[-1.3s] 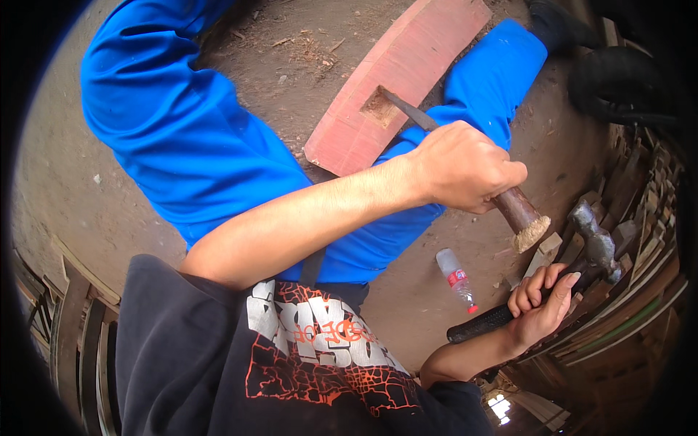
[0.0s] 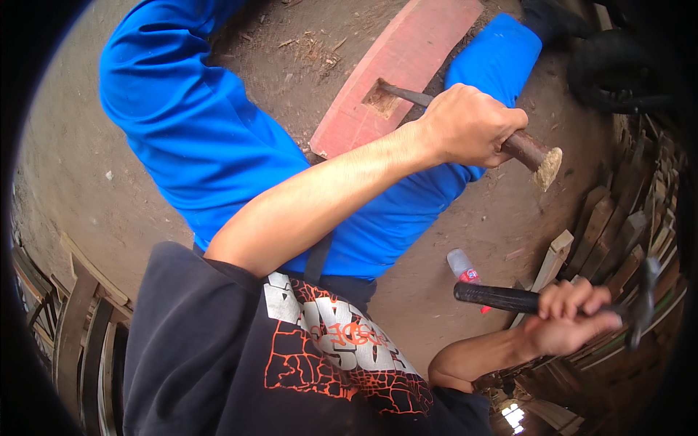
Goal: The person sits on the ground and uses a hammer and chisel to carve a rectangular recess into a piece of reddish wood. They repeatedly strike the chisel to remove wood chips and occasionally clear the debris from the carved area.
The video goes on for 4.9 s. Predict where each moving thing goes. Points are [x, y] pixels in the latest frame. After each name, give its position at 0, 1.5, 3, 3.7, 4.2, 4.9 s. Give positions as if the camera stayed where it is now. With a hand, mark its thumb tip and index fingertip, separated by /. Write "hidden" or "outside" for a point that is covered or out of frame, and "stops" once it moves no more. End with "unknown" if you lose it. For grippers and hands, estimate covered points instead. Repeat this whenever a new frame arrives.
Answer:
wooden-handled chisel: [480, 128] [520, 38] outside outside [485, 138] [602, 330]
ball-peen hammer with black handle: [573, 308] [430, 190] [330, 132] [393, 151] [553, 318] [584, 376]
left hand: [503, 144]/[504, 128] [565, 75]/[540, 66] [558, 31]/[485, 14] outside [519, 224]/[601, 134] [588, 359]/[671, 286]
right hand: [613, 301]/[582, 292] [432, 175]/[419, 195] [329, 156]/[326, 161] [372, 157]/[378, 152] [574, 320]/[550, 268] [629, 377]/[635, 336]

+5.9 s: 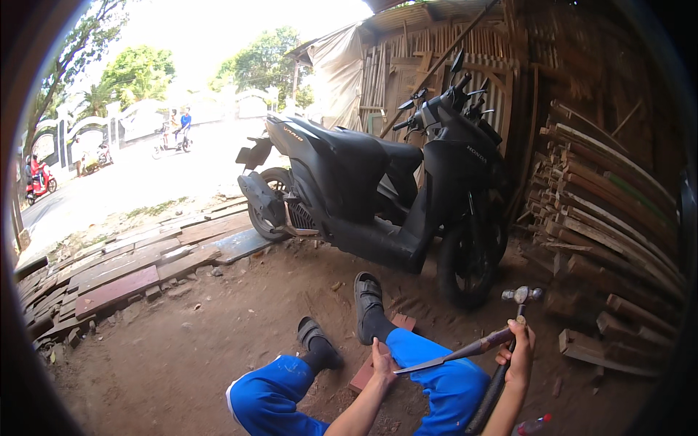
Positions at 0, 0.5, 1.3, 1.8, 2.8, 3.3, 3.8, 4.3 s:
wooden-handled chisel: [464, 352] [469, 368] [510, 385] [517, 394] [521, 394] [528, 395] [536, 402] [532, 402]
ball-peen hammer with black handle: [507, 354] [515, 369] [551, 381] [561, 387] [565, 398] [571, 399] [575, 405] [574, 405]
dark gray two-strap sandal: [369, 302] [360, 319] [412, 339] [407, 341] [417, 314] [426, 337] [451, 345] [421, 358]
left hand: [366, 336]/[390, 340] [350, 343]/[366, 343] [388, 355]/[400, 369] [382, 353]/[397, 361] [389, 326]/[388, 331] [407, 345]/[408, 351] [407, 359]/[413, 345] [414, 376]/[404, 373]
right hand: [515, 322]/[513, 330] [528, 333]/[525, 340] [566, 349]/[562, 350] [577, 353]/[570, 355] [581, 360]/[574, 360] [587, 359]/[578, 360] [593, 363]/[586, 364] [592, 364]/[585, 363]

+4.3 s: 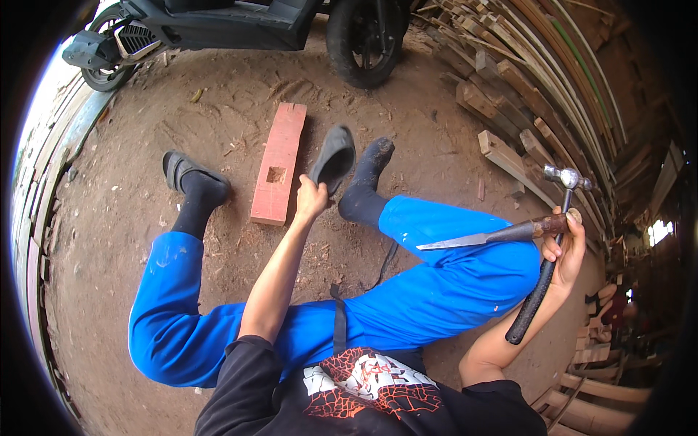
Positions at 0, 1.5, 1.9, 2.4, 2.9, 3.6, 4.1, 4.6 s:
wooden-handled chisel: [499, 237] [468, 225] [466, 221] [466, 219] [469, 216] [468, 219] [474, 231] [469, 231]
ball-peen hammer with black handle: [551, 259] [525, 210] [525, 209] [523, 209] [522, 209] [528, 217] [535, 223] [532, 231]
left hand: [326, 184]/[313, 181] [284, 133]/[284, 138] [325, 189]/[301, 188] [323, 179]/[312, 191] [320, 172]/[309, 188] [371, 179]/[360, 192] [303, 191]/[277, 177] [295, 212]/[279, 183]
right hand: [574, 218]/[561, 210] [535, 191]/[517, 179] [533, 192]/[517, 183] [530, 192]/[517, 184] [530, 192]/[516, 186] [536, 194]/[523, 183] [539, 204]/[530, 196] [540, 204]/[530, 198]

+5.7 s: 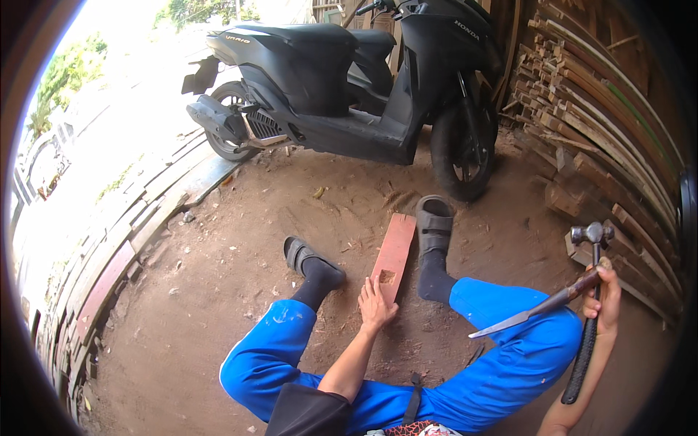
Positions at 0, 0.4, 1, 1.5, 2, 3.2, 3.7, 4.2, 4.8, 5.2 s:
wooden-handled chisel: [542, 307] [525, 270] [479, 228] [435, 239] [424, 242] [422, 264] [438, 266] [425, 247] [413, 252] [399, 276]
ball-peen hammer with black handle: [592, 311] [575, 251] [497, 218] [447, 237] [440, 233] [436, 212] [461, 243] [447, 246] [430, 269] [413, 300]
left hand: [395, 305]/[376, 276] [395, 304]/[372, 279] [393, 319]/[378, 287] [357, 285]/[360, 253] [324, 377]/[307, 378] [309, 286]/[311, 312] [314, 313]/[329, 325] [404, 276]/[414, 252] [426, 265]/[412, 221] [415, 286]/[413, 248]
right hand: [603, 265]/[592, 269] [563, 220]/[561, 228] [481, 220]/[487, 223] [437, 237]/[443, 240] [429, 239]/[435, 236] [440, 231]/[444, 235] [451, 256]/[457, 255] [429, 243]/[439, 243] [414, 265]/[426, 261] [402, 301]/[413, 285]

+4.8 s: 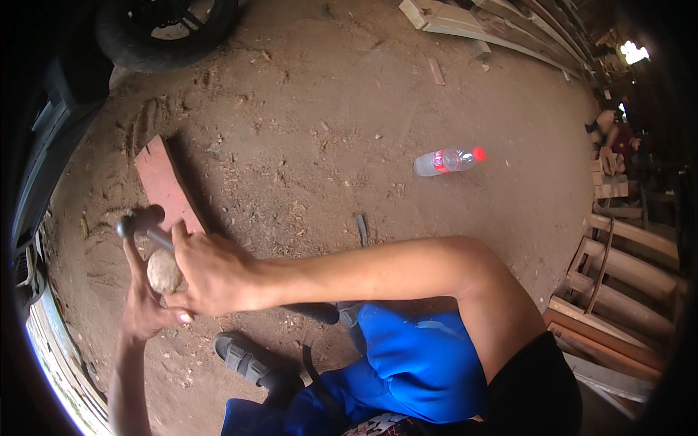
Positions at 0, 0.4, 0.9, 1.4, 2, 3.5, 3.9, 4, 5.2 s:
wooden-handled chisel: [164, 272] [188, 299] [160, 296] [158, 294] [157, 289] [182, 207] [160, 209] [163, 215] [154, 271]
ball-peen hammer with black handle: [202, 256] [232, 284] [201, 286] [206, 283] [205, 284] [228, 254] [340, 270] [349, 272] [163, 179]
left hand: [186, 318]/[127, 219] [213, 284]/[165, 237] [183, 273]/[168, 259] [183, 271]/[166, 260] [180, 266]/[167, 256] [199, 212]/[198, 194] [174, 216]/[175, 212] [178, 227]/[176, 221] [156, 262]/[153, 260]
right hand: [182, 292]/[190, 247] [223, 307]/[214, 261] [381, 160]/[394, 147] [483, 149]/[485, 147] [493, 146]/[487, 138] [231, 249]/[238, 254] [322, 251]/[328, 259] [334, 258]/[340, 265] [164, 187]/[178, 174]

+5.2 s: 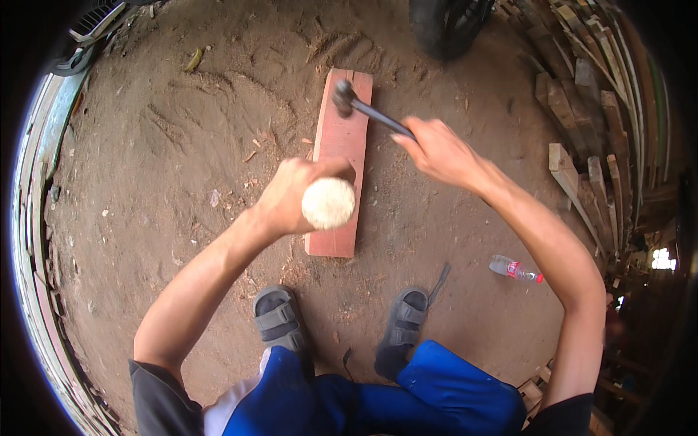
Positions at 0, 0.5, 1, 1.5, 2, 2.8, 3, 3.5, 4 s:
wooden-handled chisel: [333, 194] [346, 222] [381, 239] [377, 265] [403, 236] [395, 261] [392, 260] [395, 262] [408, 230]
ball-peen hammer with black handle: [398, 129] [376, 105] [479, 205] [458, 290] [435, 281] [436, 281] [435, 280] [435, 280] [443, 283]
reddish wood plank with square recess: [339, 158] [349, 158] [402, 221] [394, 228] [390, 231] [391, 230] [390, 229] [389, 230] [401, 230]
left hand: [349, 190]/[347, 185] [355, 222]/[353, 209] [394, 250]/[397, 242] [377, 285]/[383, 280] [409, 239]/[411, 225] [401, 268]/[414, 257] [398, 270]/[409, 256] [404, 267]/[413, 256] [431, 243]/[432, 224]
right hand: [399, 138]/[413, 141] [373, 109]/[381, 113] [465, 197]/[472, 205] [449, 283]/[451, 281] [416, 283]/[434, 280] [417, 283]/[434, 280] [416, 282]/[433, 279] [415, 283]/[432, 279] [440, 273]/[439, 276]

